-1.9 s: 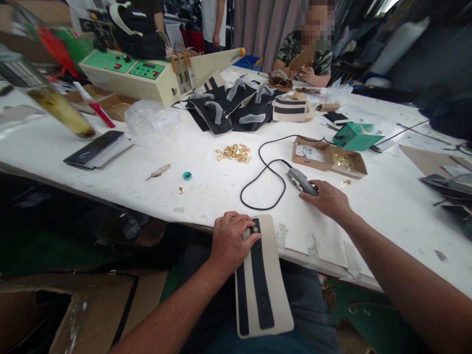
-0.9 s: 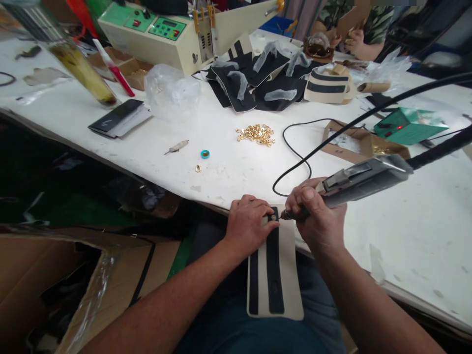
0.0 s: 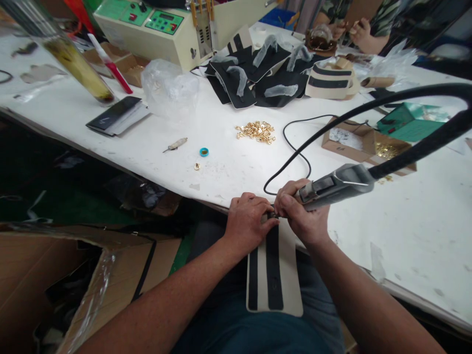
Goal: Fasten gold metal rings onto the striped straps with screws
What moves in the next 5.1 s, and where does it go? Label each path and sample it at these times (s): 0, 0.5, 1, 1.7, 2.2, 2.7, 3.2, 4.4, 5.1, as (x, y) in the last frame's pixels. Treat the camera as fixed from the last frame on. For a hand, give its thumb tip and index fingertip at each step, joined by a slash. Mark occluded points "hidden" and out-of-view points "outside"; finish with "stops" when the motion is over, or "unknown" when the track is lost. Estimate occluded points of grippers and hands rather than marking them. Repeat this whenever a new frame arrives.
grey electric screwdriver: (328, 190) (321, 190) (337, 190) (323, 184) (317, 162) (321, 179) (331, 188) stops
striped beige and black panel with handle: (274, 264) (279, 266) (281, 266) (281, 266) (281, 265) (289, 266) (255, 188) (150, 251) (180, 243)
gold metal ring: (197, 166) (197, 166) (197, 166) (197, 166) (197, 166) (197, 166) (197, 166) (189, 171) (180, 230)
left hand: (279, 221)/(272, 213) (278, 218)/(273, 212) (279, 219)/(277, 211) (280, 220)/(276, 211) (263, 219)/(278, 211) (265, 230)/(281, 216) (262, 205)/(263, 221) (114, 247)/(139, 238) (164, 242)/(180, 233)
right hand: (279, 197)/(287, 207) (274, 201)/(281, 206) (285, 202)/(290, 202) (282, 195)/(288, 200) (314, 175)/(317, 172) (328, 191)/(334, 178) (310, 220)/(308, 204) (191, 172)/(196, 174) (187, 232)/(191, 225)

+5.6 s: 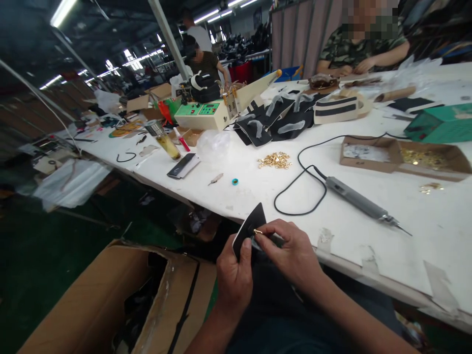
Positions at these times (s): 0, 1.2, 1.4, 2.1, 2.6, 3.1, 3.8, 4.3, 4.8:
striped beige and black panel with handle: (251, 234) (267, 235) (267, 240) (297, 277) (290, 276) (294, 277) (298, 278) (298, 278) (303, 248)
gold metal ring: (257, 232) (273, 231) (268, 231) hidden hidden hidden hidden hidden hidden
left hand: (247, 240)/(252, 240) (276, 263)/(270, 233) (271, 275)/(270, 234) (300, 233)/(290, 211) (302, 234)/(296, 227) (302, 236)/(300, 227) (299, 235)/(300, 226) (302, 233)/(306, 226) (304, 231)/(300, 222)
right hand: (260, 235)/(258, 238) (275, 237)/(271, 236) (274, 261)/(267, 232) (311, 234)/(300, 237) (306, 235)/(297, 238) (310, 234)/(313, 240) (312, 237)/(309, 232) (310, 235)/(306, 228) (347, 220)/(346, 217)

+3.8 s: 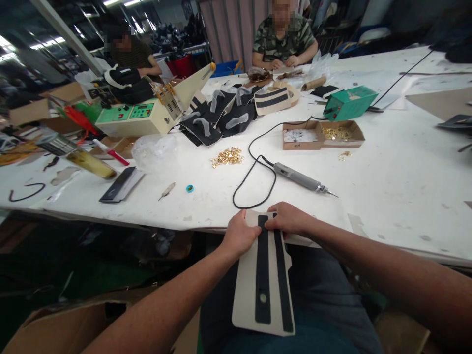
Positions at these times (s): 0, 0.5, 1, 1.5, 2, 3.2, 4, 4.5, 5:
grey electric screwdriver: (299, 178) (299, 178) (299, 178) (299, 178) (299, 178) (299, 178) (299, 178) (299, 178) (289, 171)
striped beige and black panel with handle: (263, 273) (263, 273) (265, 241) (268, 226) (267, 228) (262, 274) stops
right hand: (269, 228)/(267, 223) (267, 226)/(264, 220) (293, 203)/(293, 200) (381, 159)/(377, 158) (364, 162)/(362, 164) (266, 222)/(270, 228) (261, 223)/(266, 227) (264, 212)/(267, 216) (292, 178)/(294, 179)

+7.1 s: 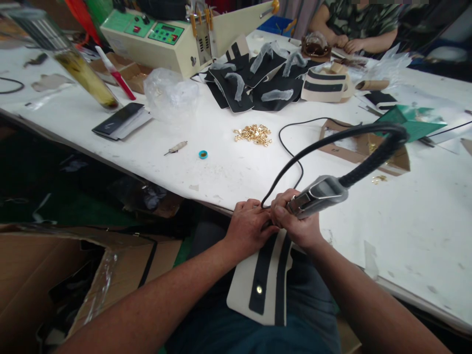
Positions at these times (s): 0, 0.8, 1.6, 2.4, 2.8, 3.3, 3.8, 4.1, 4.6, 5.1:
grey electric screwdriver: (316, 198) (325, 162) (345, 202) stops
striped beige and black panel with handle: (261, 275) (265, 256) (267, 203) (267, 176) (262, 202) (259, 204) (262, 212) (274, 207) (270, 229) (276, 238)
gold metal ring: hidden hidden hidden (284, 216) (271, 233) (269, 235) (264, 235) (272, 249) hidden hidden
left hand: (277, 227)/(274, 220) (274, 228)/(276, 221) (265, 193)/(279, 197) (273, 196)/(277, 196) (262, 206)/(269, 205) (256, 205)/(264, 204) (259, 202)/(263, 205) (273, 215)/(279, 210) (264, 205)/(268, 201) (274, 214)/(279, 211)
right hand: (275, 206)/(281, 213) (312, 178)/(312, 176) (325, 218)/(312, 226) (283, 219)/(289, 222) (274, 240)/(270, 236) (273, 239)/(267, 234) (290, 240)/(289, 234) (291, 224)/(291, 225) (299, 222)/(304, 213) (290, 223)/(279, 220)

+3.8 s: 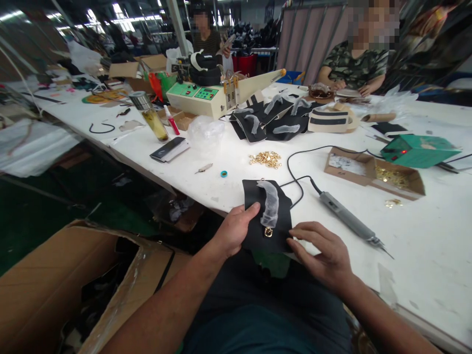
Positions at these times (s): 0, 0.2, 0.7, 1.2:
striped beige and black panel with handle: (267, 214) (276, 210) (272, 226) (277, 233)
gold metal ring: (268, 232) (274, 242) hidden hidden
left hand: (264, 204)/(269, 209) (272, 210)/(280, 212) (267, 206)/(273, 207) (274, 212)/(281, 214)
right hand: (290, 240)/(289, 233) (290, 225)/(293, 229) (294, 221)/(298, 214) (286, 220)/(278, 218)

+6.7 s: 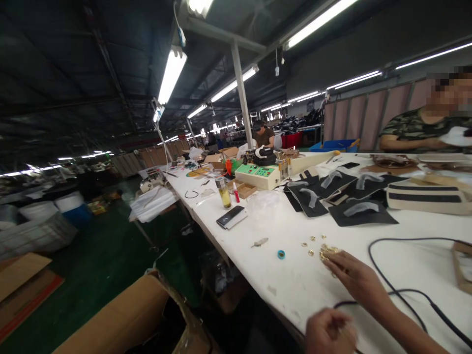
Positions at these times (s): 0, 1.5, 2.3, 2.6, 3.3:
small pointed applicator tool: (260, 242) (293, 237) (291, 247) stops
right hand: (326, 262)/(322, 259) (296, 237)/(297, 239) (289, 248)/(289, 248) stops

